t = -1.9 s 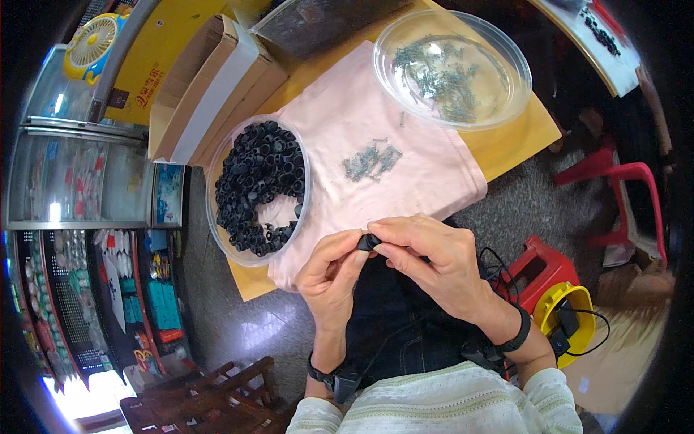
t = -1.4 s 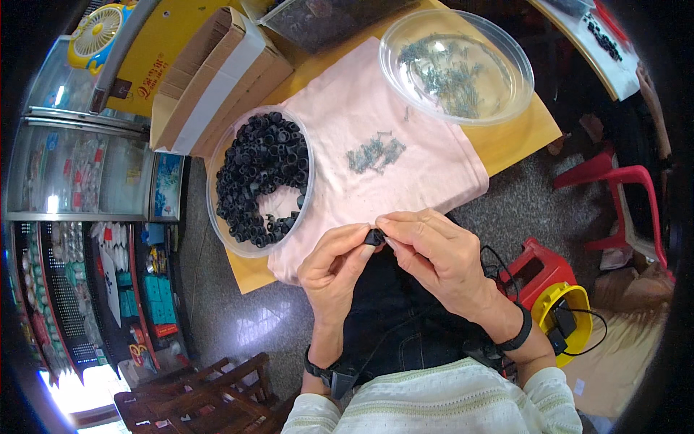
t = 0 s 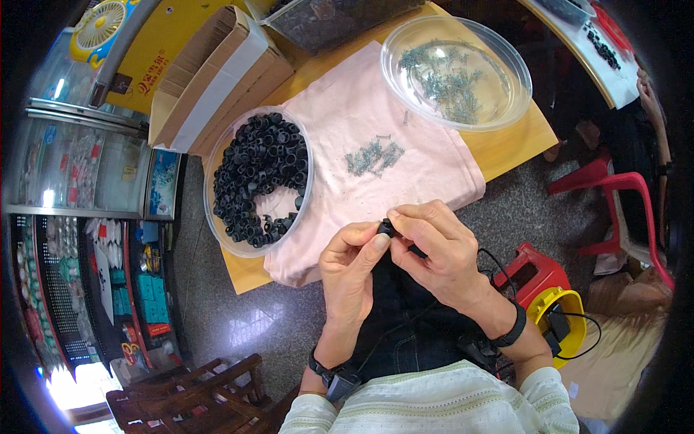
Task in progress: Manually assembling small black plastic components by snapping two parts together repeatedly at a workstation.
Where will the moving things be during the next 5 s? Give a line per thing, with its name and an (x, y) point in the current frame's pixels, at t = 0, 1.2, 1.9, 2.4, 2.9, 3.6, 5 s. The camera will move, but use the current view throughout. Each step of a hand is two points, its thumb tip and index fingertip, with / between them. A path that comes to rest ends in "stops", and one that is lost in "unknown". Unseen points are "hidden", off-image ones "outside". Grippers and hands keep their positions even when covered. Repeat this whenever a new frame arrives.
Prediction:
small black plastic cap: hidden hidden (272, 211) (380, 240) (424, 183) (421, 188) (417, 189)
small metal spring: hidden hidden hidden hidden hidden (381, 158) (375, 207)
left hand: (382, 241)/(374, 232) (264, 225)/(262, 213) (268, 218)/(266, 209) (373, 247)/(375, 230) (385, 171)/(388, 157) (372, 163)/(374, 155) (371, 211)/(368, 203)
right hand: (398, 241)/(399, 219) outside (358, 205)/(347, 194) (388, 234)/(376, 227) (431, 192)/(432, 182) (429, 197)/(433, 190) (431, 176)/(428, 165)

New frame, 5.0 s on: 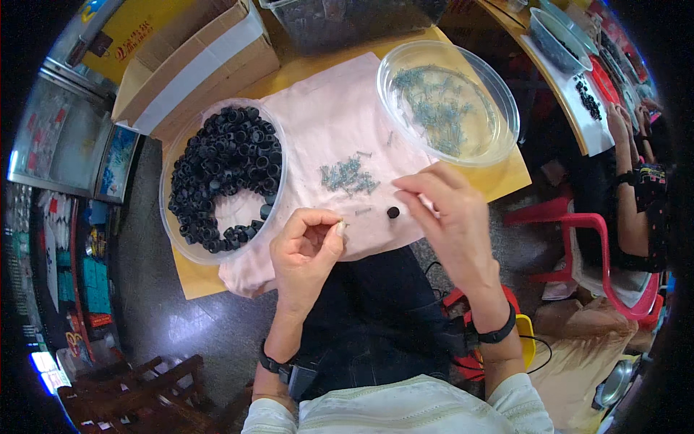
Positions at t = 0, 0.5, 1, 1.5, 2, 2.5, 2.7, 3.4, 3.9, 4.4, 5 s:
small black plastic cap: (393, 213) (391, 215) (382, 233) (379, 236) (375, 240) (373, 243) (369, 241) (394, 201) (394, 207) (356, 293) (376, 285)
small metal spring: (345, 225) (348, 226) (368, 240) (368, 242) (362, 242) (366, 244) (361, 241) (387, 205) (386, 211) (344, 300) (365, 294)
black plastic cylindrical housing: hidden hidden hidden hidden hidden hidden hidden (243, 231) (237, 221) (334, 257) (349, 268)
left hand: (340, 228)/(337, 220) (340, 233)/(339, 222) (359, 250)/(356, 243) (359, 251)/(356, 242) (354, 253)/(349, 240) (361, 251)/(358, 241) (356, 250)/(354, 238) (244, 239)/(241, 223) (237, 237)/(231, 222) (333, 271)/(326, 257) (342, 279)/(343, 261)
right hand: (408, 202)/(407, 190) (413, 221)/(402, 206) (398, 231)/(381, 230) (397, 231)/(379, 235) (393, 236)/(376, 240) (386, 244)/(370, 241) (381, 245)/(368, 231) (401, 206)/(397, 195) (397, 216)/(394, 204) (361, 303)/(356, 283) (381, 293)/(370, 276)

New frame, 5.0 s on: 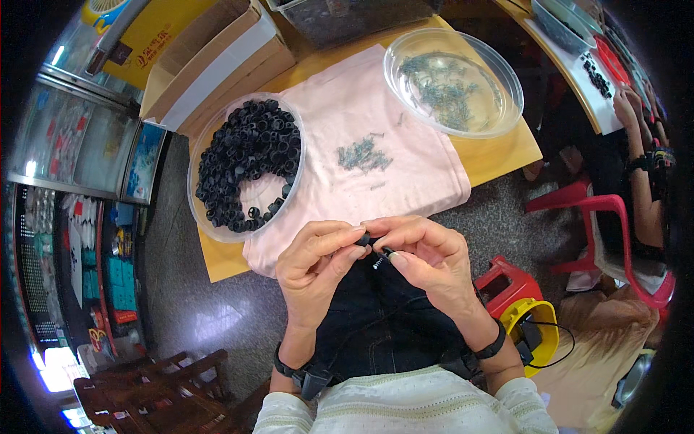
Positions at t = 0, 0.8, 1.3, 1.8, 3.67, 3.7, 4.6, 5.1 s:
small black plastic cap: (388, 253) (403, 208) (397, 213) (375, 225) (384, 229) (384, 230) (385, 221) hidden
small metal spring: (378, 263) (399, 214) (387, 221) (367, 225) hidden hidden hidden hidden
black plastic cylindrical housing: (363, 239) (371, 233) (366, 228) (359, 230) (375, 229) (375, 229) (379, 224) (386, 227)
left hand: (357, 251)/(357, 232) (370, 246)/(366, 219) (361, 240)/(356, 216) (348, 239)/(350, 218) (368, 239)/(370, 218) (368, 239)/(370, 218) (376, 238)/(370, 224) (383, 237)/(376, 231)
right hand: (394, 262)/(383, 244) (416, 211)/(398, 200) (410, 217)/(394, 203) (387, 235)/(382, 212) (393, 247)/(390, 219) (393, 247)/(391, 219) (392, 237)/(393, 210) (392, 235)/(395, 212)

